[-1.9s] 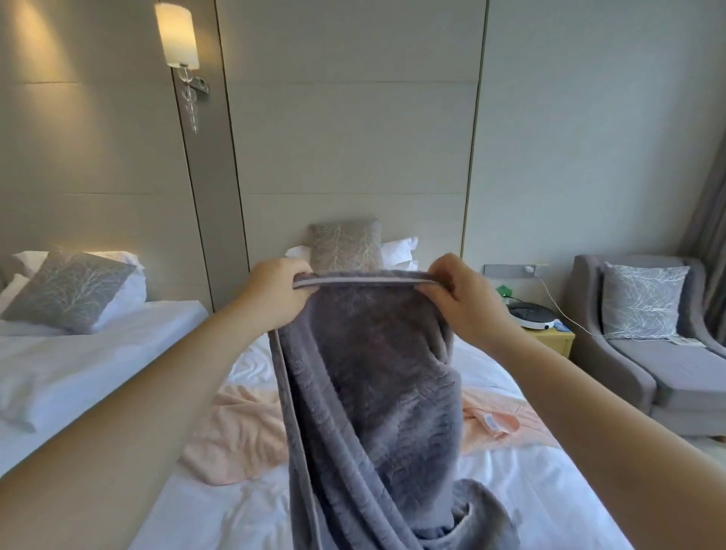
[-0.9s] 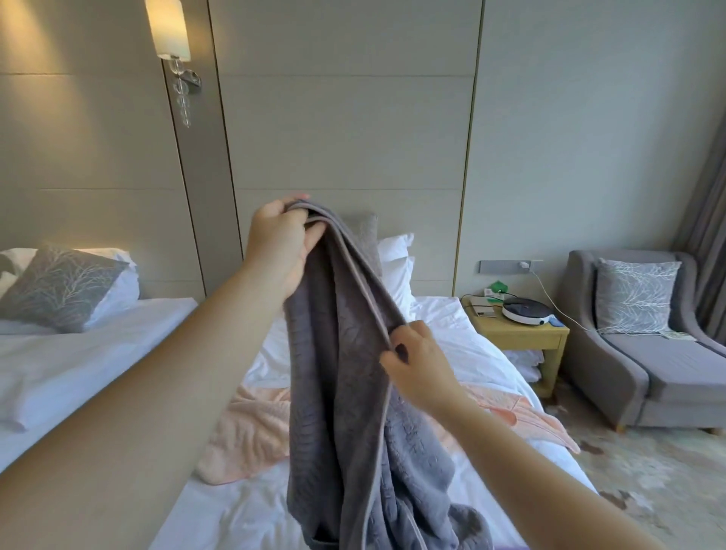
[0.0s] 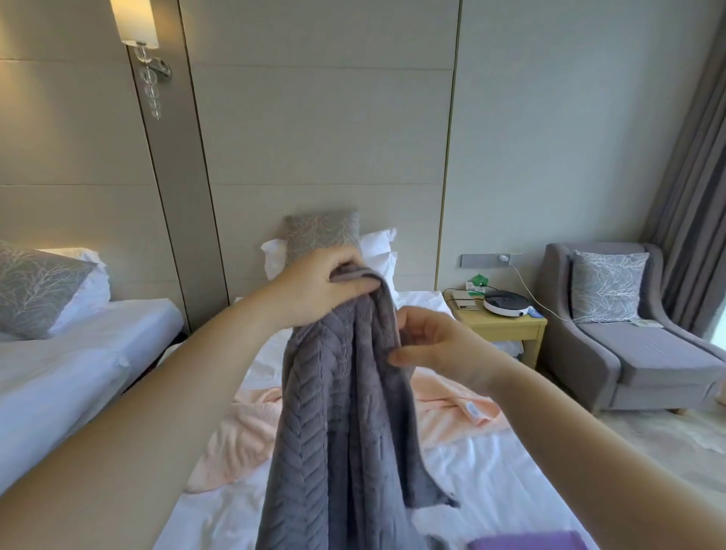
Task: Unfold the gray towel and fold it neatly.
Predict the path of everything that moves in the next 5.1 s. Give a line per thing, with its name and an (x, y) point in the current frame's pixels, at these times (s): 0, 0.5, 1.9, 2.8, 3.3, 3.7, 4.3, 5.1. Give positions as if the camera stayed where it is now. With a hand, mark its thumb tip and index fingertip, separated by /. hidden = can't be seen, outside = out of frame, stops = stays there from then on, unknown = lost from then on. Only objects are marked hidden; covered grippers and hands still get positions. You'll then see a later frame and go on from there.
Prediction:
gray herringbone towel: (343, 420) (341, 401) (371, 436) (370, 448) (345, 412) (338, 416) (322, 407) (353, 419)
left hand: (378, 282)/(365, 283) (242, 219)/(233, 232) (381, 340)/(391, 350) (409, 359)/(399, 356) (342, 291)/(357, 281) (358, 274)/(367, 275) (231, 209)/(240, 211) (346, 259)/(344, 266)
right hand: (389, 360)/(386, 344) (417, 337)/(424, 346) (417, 355)/(422, 348) (400, 354)/(408, 344) (391, 348)/(394, 351) (381, 340)/(384, 339) (408, 358)/(405, 361) (406, 375)/(411, 370)

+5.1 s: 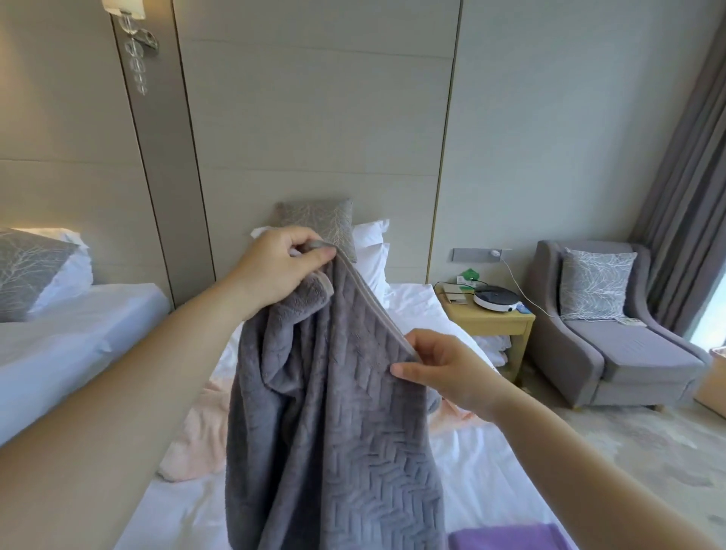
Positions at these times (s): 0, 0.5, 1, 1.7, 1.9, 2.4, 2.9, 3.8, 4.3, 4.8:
gray herringbone towel: (335, 414) (322, 414) (321, 432) (348, 441) (350, 441) (342, 444) (344, 453) (319, 399) (331, 339) (331, 349)
left hand: (333, 247)/(331, 255) (252, 238)/(250, 252) (271, 283)/(266, 284) (368, 337)/(383, 338) (368, 336)/(379, 327) (321, 322)/(344, 335) (363, 345)/(340, 355) (217, 270)/(229, 274) (196, 177)/(203, 153) (248, 251)/(251, 241)
right hand: (391, 370)/(397, 364) (410, 399)/(423, 390) (416, 346)/(424, 352) (401, 351)/(404, 349) (406, 346)/(400, 333) (403, 357)/(372, 346) (357, 337)/(361, 338) (416, 315)/(429, 294) (451, 194)/(462, 180) (406, 254)/(412, 251)

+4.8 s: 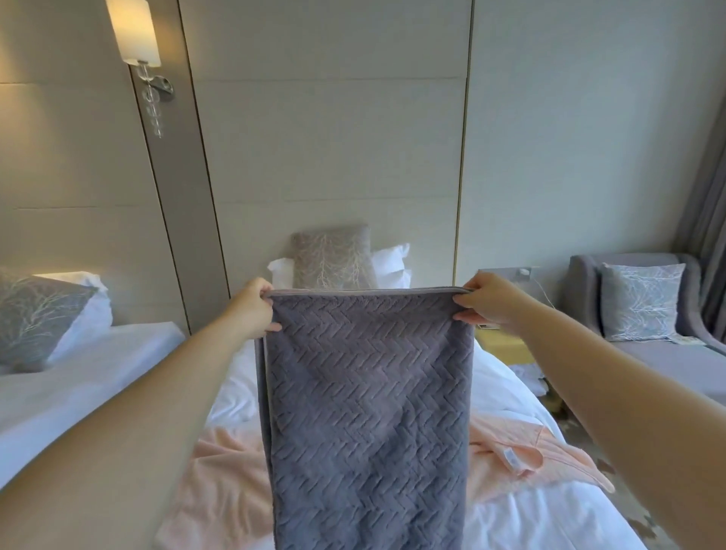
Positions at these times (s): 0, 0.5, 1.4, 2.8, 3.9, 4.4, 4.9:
gray herringbone towel: (369, 420) (349, 282) outside outside outside outside outside
left hand: (268, 306)/(271, 295) (253, 192)/(259, 182) outside outside outside outside outside
right hand: (453, 302)/(460, 299) (449, 209)/(456, 198) outside outside outside outside outside

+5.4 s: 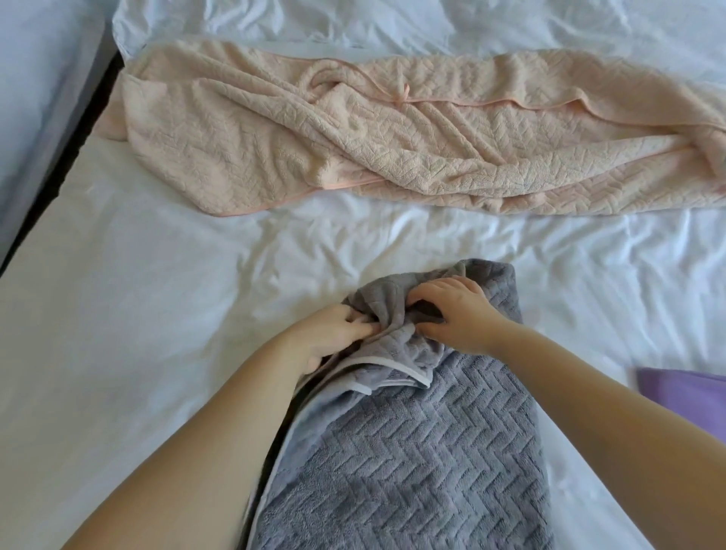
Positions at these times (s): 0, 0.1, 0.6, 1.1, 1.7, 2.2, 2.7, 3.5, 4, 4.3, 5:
gray herringbone towel: (403, 437) (405, 437) (400, 422) (397, 419) (399, 418) (394, 398) (400, 396) (400, 383) (401, 385) (397, 402) (397, 402)
left hand: (385, 322)/(378, 331) (367, 288)/(364, 286) (295, 258)/(275, 247) (312, 258)/(302, 245) (331, 265)/(331, 278) (320, 232)/(317, 234) (314, 249)/(309, 247) (316, 223)/(312, 213) (322, 227)/(315, 214) (407, 281)/(413, 254) (369, 308)/(366, 273)
right hand: (412, 323)/(404, 295) (413, 322)/(402, 296) (423, 287)/(418, 277) (469, 279)/(469, 250) (483, 255)/(489, 251) (501, 303)/(501, 281) (508, 279)/(503, 247) (502, 236)/(522, 245) (493, 240)/(507, 239) (433, 274)/(438, 245) (432, 321)/(449, 286)

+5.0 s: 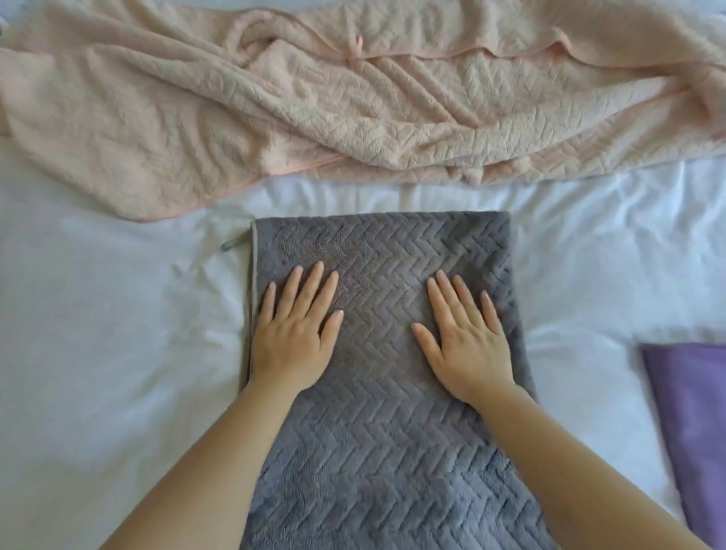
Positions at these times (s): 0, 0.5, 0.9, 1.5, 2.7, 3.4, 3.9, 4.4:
gray herringbone towel: (386, 391) (386, 391) (386, 391) (386, 391) (398, 436) (388, 377) (390, 387) (392, 410)
left hand: (342, 313)/(334, 271) (333, 402)/(323, 353) outside/(305, 481) outside outside (255, 431)/(238, 419) outside outside
right hand: (416, 321)/(431, 276) (476, 421)/(499, 373) outside/(500, 497) outside outside (520, 417)/(533, 401) outside outside

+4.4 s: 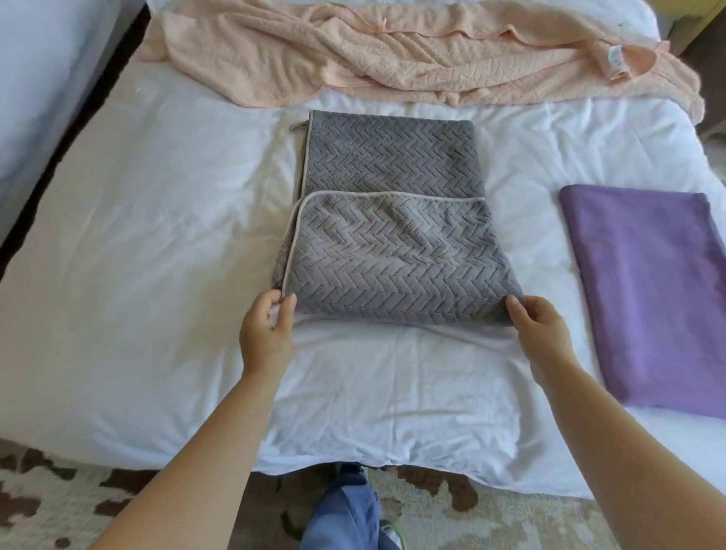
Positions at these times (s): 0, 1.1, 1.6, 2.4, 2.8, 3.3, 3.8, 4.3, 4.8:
gray herringbone towel: (395, 225) (397, 227) (394, 226) (404, 260) (413, 200) (400, 202) (398, 195) (394, 214) (394, 214)
left hand: (291, 296)/(289, 300) (293, 278)/(279, 268) (377, 284)/(370, 249) (305, 341)/(326, 306) (312, 131)/(309, 153) (320, 152)/(315, 160) (316, 137)/(296, 131) (383, 204)/(374, 175) (381, 209)/(372, 181)
right hand: (510, 295)/(509, 300) (498, 272)/(521, 258) (438, 268)/(459, 241) (508, 354)/(502, 340) (526, 153)/(519, 174) (481, 160)/(483, 162) (483, 152)/(503, 152) (420, 194)/(432, 166) (418, 200)/(430, 173)

